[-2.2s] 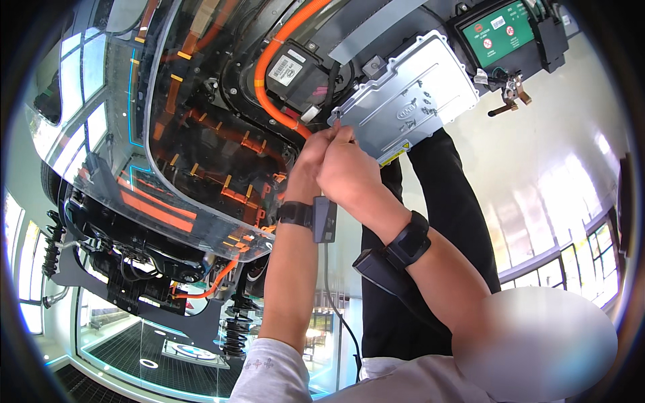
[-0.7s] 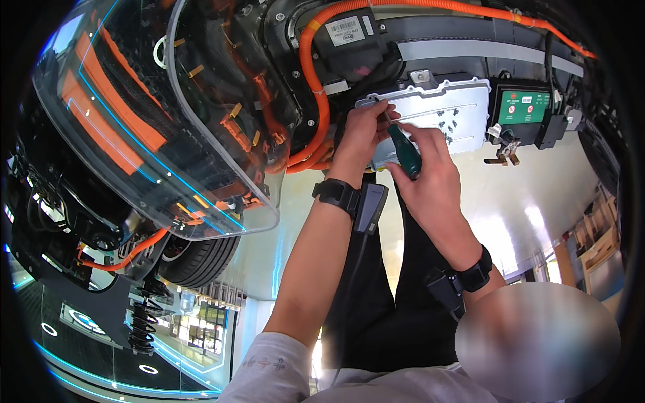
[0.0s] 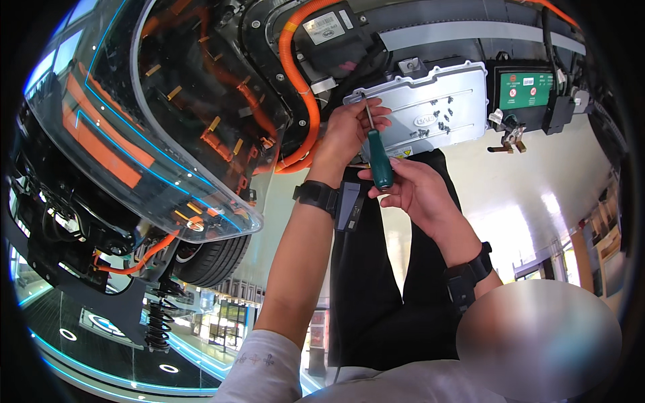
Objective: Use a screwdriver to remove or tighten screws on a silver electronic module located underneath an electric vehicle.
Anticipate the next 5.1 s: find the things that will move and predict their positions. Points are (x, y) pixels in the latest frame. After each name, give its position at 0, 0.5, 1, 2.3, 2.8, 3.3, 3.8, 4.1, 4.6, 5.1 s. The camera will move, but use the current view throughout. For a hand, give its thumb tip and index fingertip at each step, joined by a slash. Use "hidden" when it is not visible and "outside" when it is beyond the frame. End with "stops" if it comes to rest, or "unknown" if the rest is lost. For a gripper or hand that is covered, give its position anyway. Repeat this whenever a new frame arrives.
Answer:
green-handled screwdriver: (376, 149) (376, 149) (371, 150) (370, 142) (356, 139) (358, 153) (375, 149) (398, 123) (393, 134) (392, 134)
left hand: (366, 95)/(381, 99) (368, 95)/(373, 106) (365, 99)/(369, 109) (361, 96)/(358, 110) (365, 96)/(364, 113) (359, 96)/(360, 112) (362, 95)/(376, 102) (360, 90)/(376, 88) (376, 89)/(392, 85) (376, 89)/(395, 78)
right hand: (397, 151)/(376, 154) (391, 139)/(363, 148) (387, 135)/(363, 144) (389, 119)/(360, 124) (368, 129)/(346, 125) (369, 121)/(345, 131) (386, 132)/(373, 130) (406, 134)/(412, 117) (397, 142)/(400, 121) (400, 142)/(398, 114)

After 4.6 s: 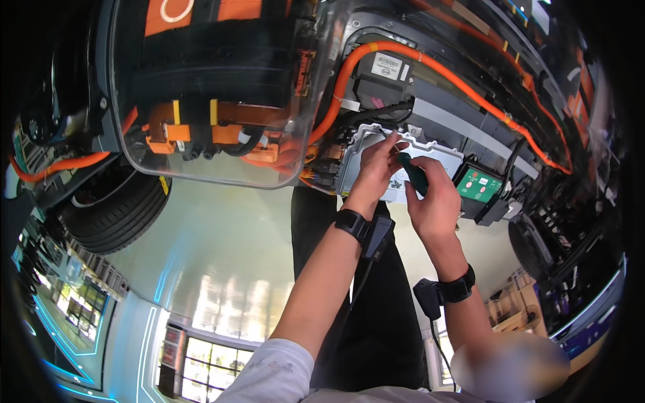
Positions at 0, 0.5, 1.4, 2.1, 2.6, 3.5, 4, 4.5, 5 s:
green-handled screwdriver: (409, 166) (406, 167) (407, 165) (408, 164) (406, 167) (407, 166) (406, 169) (421, 198) (419, 219)
left hand: (392, 130)/(401, 135) (390, 131)/(408, 131) (388, 128)/(399, 133) (389, 126)/(400, 133) (394, 126)/(390, 134) (390, 130)/(381, 123) (386, 131)/(380, 123) (379, 127)/(374, 124) (379, 122)/(367, 123)
right hand: (411, 173)/(420, 160) (409, 175)/(421, 154) (408, 171)/(419, 156) (405, 168)/(413, 153) (403, 179)/(415, 157) (406, 182)/(412, 159) (412, 190)/(406, 168) (424, 214)/(428, 198) (417, 234)/(424, 220)

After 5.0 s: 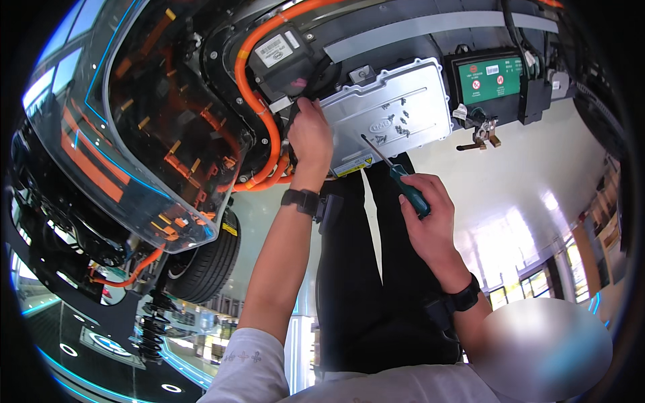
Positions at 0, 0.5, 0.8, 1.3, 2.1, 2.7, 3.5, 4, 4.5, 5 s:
green-handled screwdriver: (400, 177) (435, 189) (383, 199) (332, 180) (319, 168) (301, 146) (303, 163) (301, 167) (299, 176) (304, 173)
left hand: (317, 97)/(309, 105) (371, 119)/(362, 119) (354, 150)/(360, 159) (314, 138)/(316, 126) (314, 128)/(323, 130) (297, 141)/(316, 144) (303, 133)/(320, 138) (271, 160)/(287, 162) (303, 136)/(307, 145) (307, 135)/(312, 144)
right hand: (407, 195)/(405, 176) (437, 204)/(443, 189) (389, 219)/(394, 197) (335, 199)/(338, 170) (313, 180)/(323, 156) (302, 174)/(300, 159) (294, 181)/(307, 156) (287, 182)/(298, 177) (301, 192)/(302, 170) (305, 175)/(309, 177)

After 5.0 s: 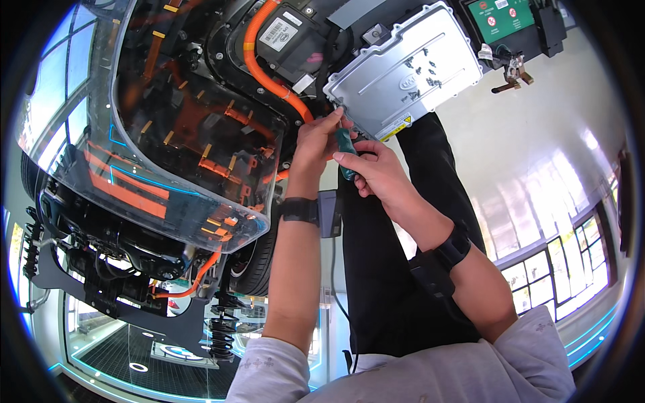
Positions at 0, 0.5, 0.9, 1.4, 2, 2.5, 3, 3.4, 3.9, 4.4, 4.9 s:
green-handled screwdriver: (345, 146) (347, 147) (352, 149) (347, 149) (353, 147) (348, 150) (352, 149) (341, 145) (344, 145) (351, 151) (359, 151)
right hand: (346, 148)/(352, 149) (358, 142)/(348, 151) (361, 139)/(342, 155) (356, 134)/(339, 148) (359, 122)/(344, 130) (361, 129)/(345, 135) (357, 127)/(342, 129) (354, 128)/(344, 135) (350, 125)/(337, 132) (355, 131)/(339, 135) (358, 133)/(340, 137)

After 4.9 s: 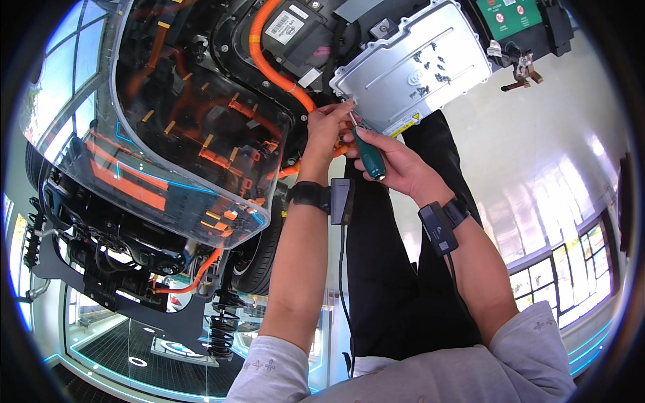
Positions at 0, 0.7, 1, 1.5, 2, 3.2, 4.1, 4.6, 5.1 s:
green-handled screwdriver: (366, 146) (341, 138) (350, 143) (345, 140) (346, 142) (346, 146) (359, 148) (363, 144) (361, 150)
left hand: (347, 100)/(354, 104) (339, 95)/(360, 100) (340, 95)/(355, 105) (345, 101)/(354, 104) (348, 104)/(362, 104) (347, 104)/(362, 106) (347, 102)/(339, 94) stops
right hand: (365, 127)/(347, 132) (353, 131)/(348, 129) (350, 119)/(347, 122) (353, 120)/(349, 121) (360, 125)/(348, 125) (358, 128)/(338, 132) (359, 120)/(339, 135) stops

